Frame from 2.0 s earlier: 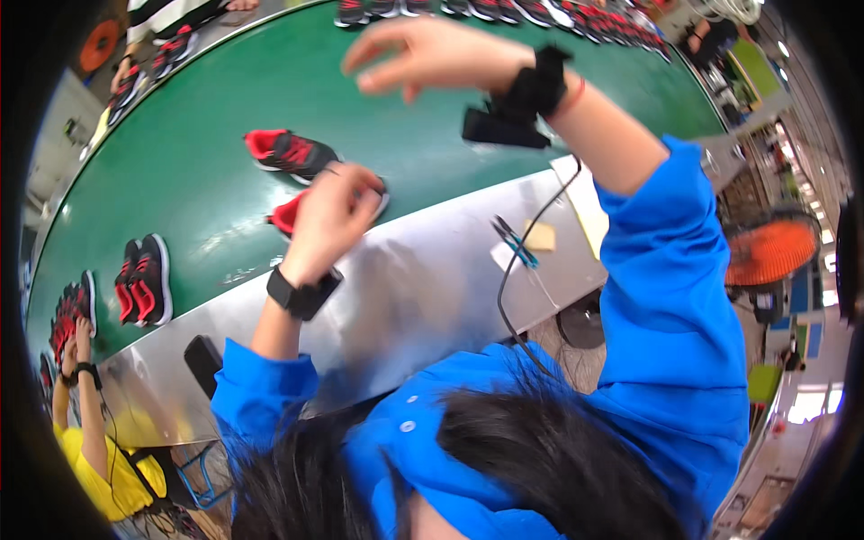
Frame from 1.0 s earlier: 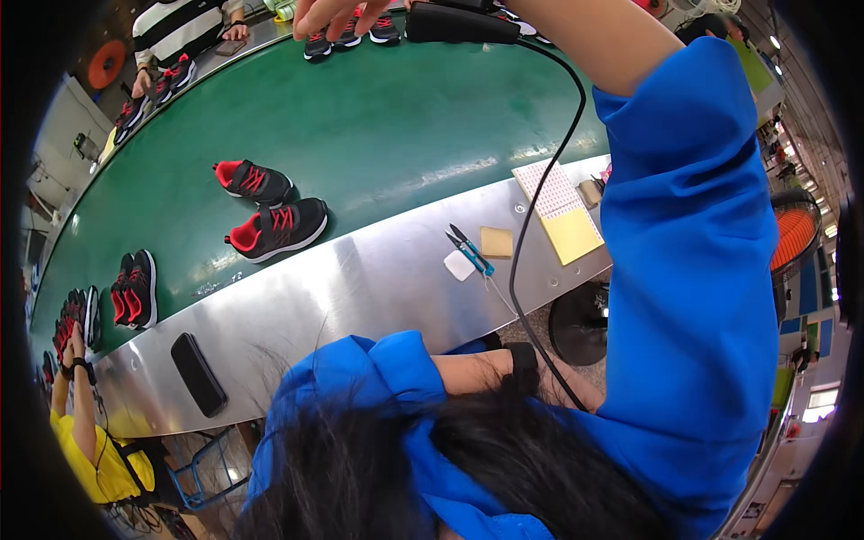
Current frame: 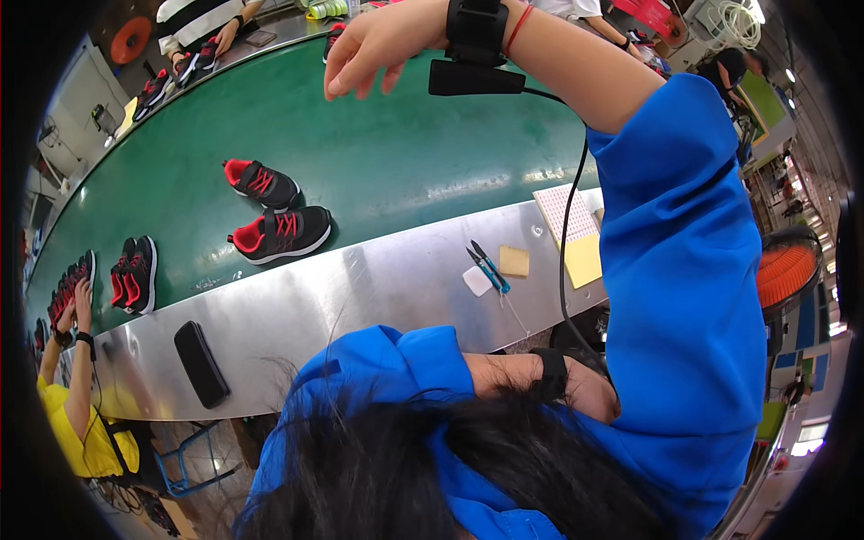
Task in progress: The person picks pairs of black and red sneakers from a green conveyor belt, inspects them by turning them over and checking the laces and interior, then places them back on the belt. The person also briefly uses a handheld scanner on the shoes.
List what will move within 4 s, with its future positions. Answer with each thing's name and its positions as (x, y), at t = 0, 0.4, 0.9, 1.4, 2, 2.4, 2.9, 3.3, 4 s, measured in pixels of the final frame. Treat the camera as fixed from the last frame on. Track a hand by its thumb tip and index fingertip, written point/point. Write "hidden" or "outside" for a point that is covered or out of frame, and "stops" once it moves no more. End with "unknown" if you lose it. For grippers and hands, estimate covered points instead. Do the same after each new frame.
left hand: (620, 440)/(632, 437) (623, 413)/(635, 411) (614, 336)/(609, 343) (637, 346)/(636, 350) (574, 325)/(576, 332) (570, 318)/(573, 328) (600, 317)/(601, 330) (594, 313)/(598, 328) (232, 232)/(224, 216)
right hand: (326, 98)/(331, 94) (288, 91)/(295, 91) (321, 111)/(326, 107) (227, 42)/(224, 55) (305, 73)/(292, 86) (328, 70)/(313, 82) (312, 88)/(298, 102) (337, 149)/(331, 172) (385, 197)/(381, 204)

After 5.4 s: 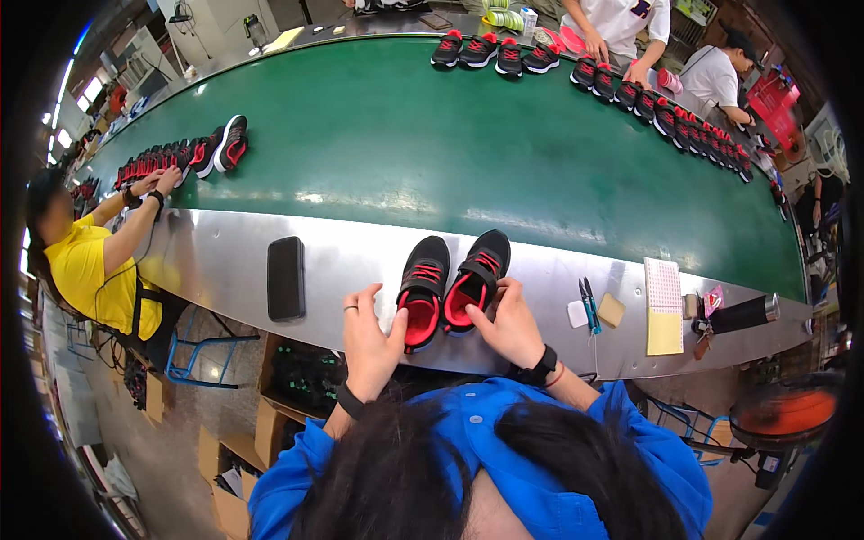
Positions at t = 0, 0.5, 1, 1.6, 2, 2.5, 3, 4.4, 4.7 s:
black and red sneaker: (423, 290) (425, 285) (426, 266) (405, 270) (405, 268) (413, 269) (418, 257) (419, 271) (419, 271)
black and red sneaker: (477, 279) (475, 271) (481, 256) (474, 267) (477, 260) (463, 272) (463, 272) (502, 276) (502, 276)
teal thread snips: (590, 306) (590, 306) (590, 306) (590, 306) (590, 306) (590, 306) (589, 296) (560, 278) (558, 276)
left hand: (403, 311)/(383, 288) (420, 314)/(410, 296) (422, 322)/(417, 277) (394, 314)/(383, 268) (402, 304)/(381, 266) (399, 292)/(390, 272) (453, 292)/(442, 275) (516, 286)/(518, 283) (515, 288)/(517, 284)
right hand: (469, 309)/(497, 288) (496, 295)/(490, 272) (499, 285)/(478, 269) (491, 304)/(495, 256) (488, 294)/(506, 252) (505, 292)/(506, 282) (594, 303)/(602, 299) (537, 308)/(546, 292) (537, 304)/(544, 291)

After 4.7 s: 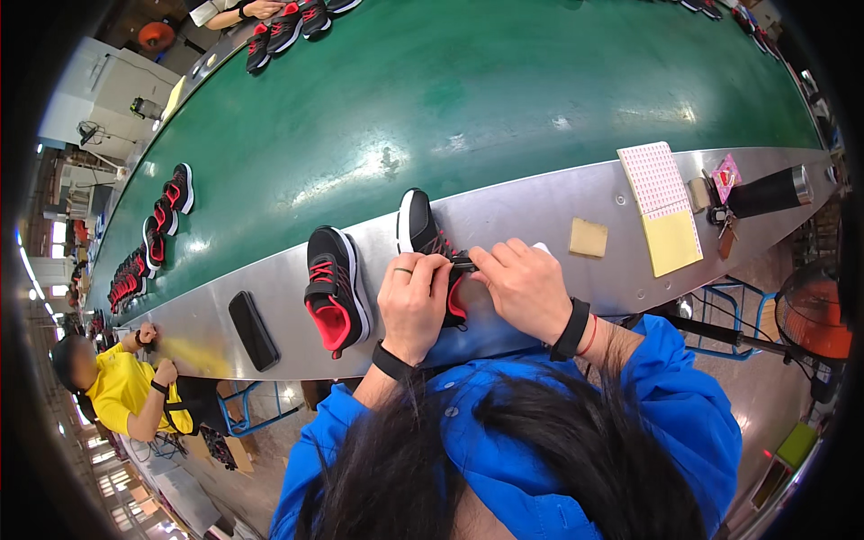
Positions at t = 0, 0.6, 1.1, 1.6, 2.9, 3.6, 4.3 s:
black and red sneaker: (336, 288) (336, 288) (336, 288) (352, 274) (227, 200) stops
black and red sneaker: (428, 251) (425, 252) (437, 261) (391, 262) (253, 185) stops
black and red sneaker: (266, 18) (266, 18) (266, 18) (266, 18) (334, 2) (355, 124) (350, 160)
black and red sneaker: (229, 58) (229, 58) (229, 58) (229, 58) (301, 26) (423, 158) (422, 150)
teal thread snips: (463, 262) (460, 264) (509, 206) (522, 209) (522, 209) (522, 209) hidden
left hand: (443, 266)/(441, 263) (427, 268)/(423, 264) (287, 346)/(263, 346) (427, 343)/(404, 309) (328, 186)/(329, 190) (312, 172)/(310, 171) (348, 196)/(357, 181)
right hand: (478, 276)/(481, 258) (481, 274)/(484, 258) (499, 245)/(514, 221) (415, 272)/(415, 254) (315, 28)/(336, 7) (455, 94)/(459, 91) (446, 160)/(432, 154)

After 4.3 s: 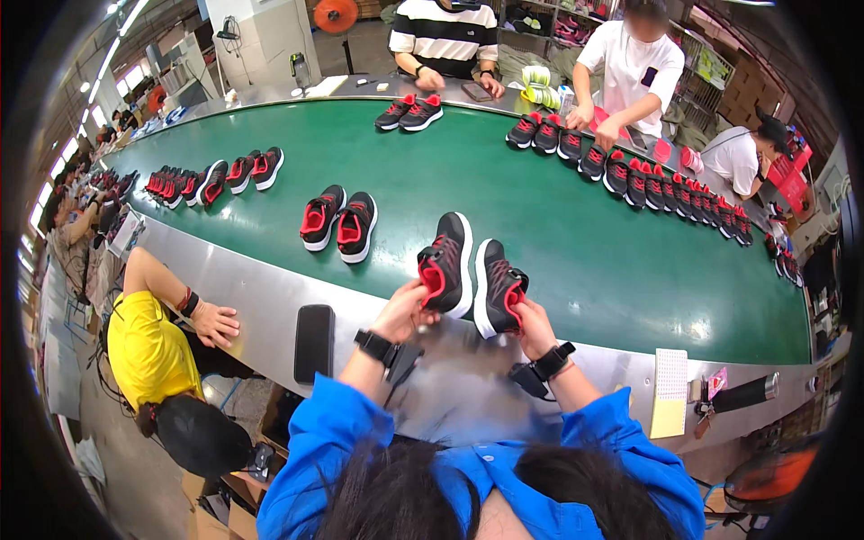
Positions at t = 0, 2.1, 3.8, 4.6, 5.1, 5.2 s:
black and red sneaker: (447, 265) (473, 359) (376, 226) stops
black and red sneaker: (497, 288) (513, 363) (410, 232) stops
black and red sneaker: (593, 162) (593, 162) (593, 162) (555, 194) (549, 348) (549, 348)
black and red sneaker: (570, 144) (570, 144) (570, 144) (558, 227) (593, 365) (593, 365)
left hand: (430, 289)/(440, 282) (497, 431)/(498, 392) (535, 308)/(534, 314) (523, 288)/(521, 289) (523, 365)/(512, 349) (528, 366)/(513, 347)
right hand: (511, 304)/(501, 294) (531, 399)/(532, 383) (541, 163)/(550, 154) (586, 221)/(583, 208) (608, 349)/(609, 322) (603, 380)/(604, 351)

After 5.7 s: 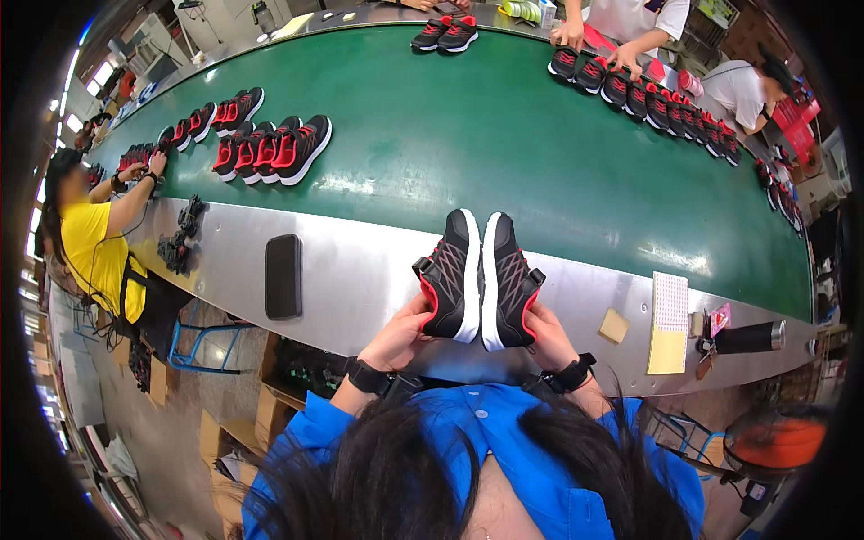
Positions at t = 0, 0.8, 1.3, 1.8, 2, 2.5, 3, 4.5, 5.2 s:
black and red sneaker: (451, 275) (436, 292) (456, 288) (465, 279) (469, 275) (423, 191) (351, 148) stops
black and red sneaker: (508, 281) (507, 294) (517, 283) (511, 284) (516, 282) (465, 222) (388, 150) stops
black and red sneaker: hidden hidden (579, 66) (579, 66) (579, 66) (579, 66) (579, 66) (546, 243) (545, 299)
black and red sneaker: hidden hidden (550, 52) (550, 52) (550, 52) (550, 52) (550, 52) (597, 270) (584, 297)
left hand: (438, 311)/(444, 286) (429, 332)/(424, 292) (428, 303)/(436, 296) (454, 323)/(446, 297) (510, 358)/(502, 321) (450, 266)/(432, 234) (487, 191)/(491, 198) (487, 262)/(467, 238) (507, 331)/(500, 303)
right hand: (518, 308)/(505, 297) (530, 334)/(540, 291) (541, 294)/(539, 287) (538, 319)/(539, 302) (536, 319)/(538, 304) (532, 300)/(534, 291) (516, 189)/(510, 187) (575, 224)/(548, 208) (583, 325)/(580, 308)

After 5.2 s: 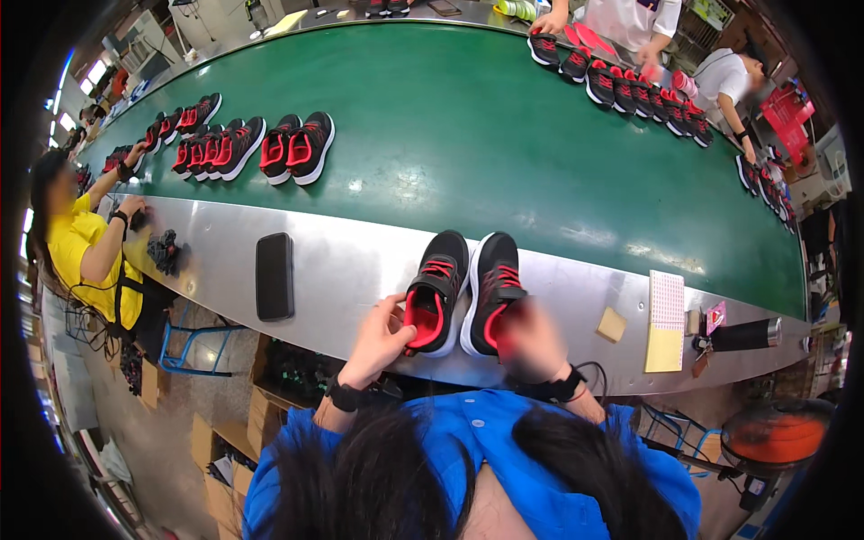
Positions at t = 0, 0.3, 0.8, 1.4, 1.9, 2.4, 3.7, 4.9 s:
black and red sneaker: (436, 292) (448, 294) (433, 284) (434, 289) (446, 285) (437, 269) (441, 143) (441, 143)
black and red sneaker: (491, 292) (511, 287) (509, 285) (498, 289) (490, 289) (481, 291) (503, 151) (503, 151)
left hand: (413, 326)/(410, 296) (431, 335)/(435, 302) (420, 333)/(408, 291) (431, 328)/(411, 290) (422, 312)/(421, 284) (461, 355)/(459, 323) (539, 320)/(559, 289) (715, 369)/(677, 409)
right hand: (504, 323)/(506, 304) (517, 314)/(501, 298) (523, 320)/(536, 275) (509, 322)/(529, 279) (512, 316)/(508, 294) (510, 363)/(510, 344) (580, 398)/(575, 390) (574, 421)/(558, 423)

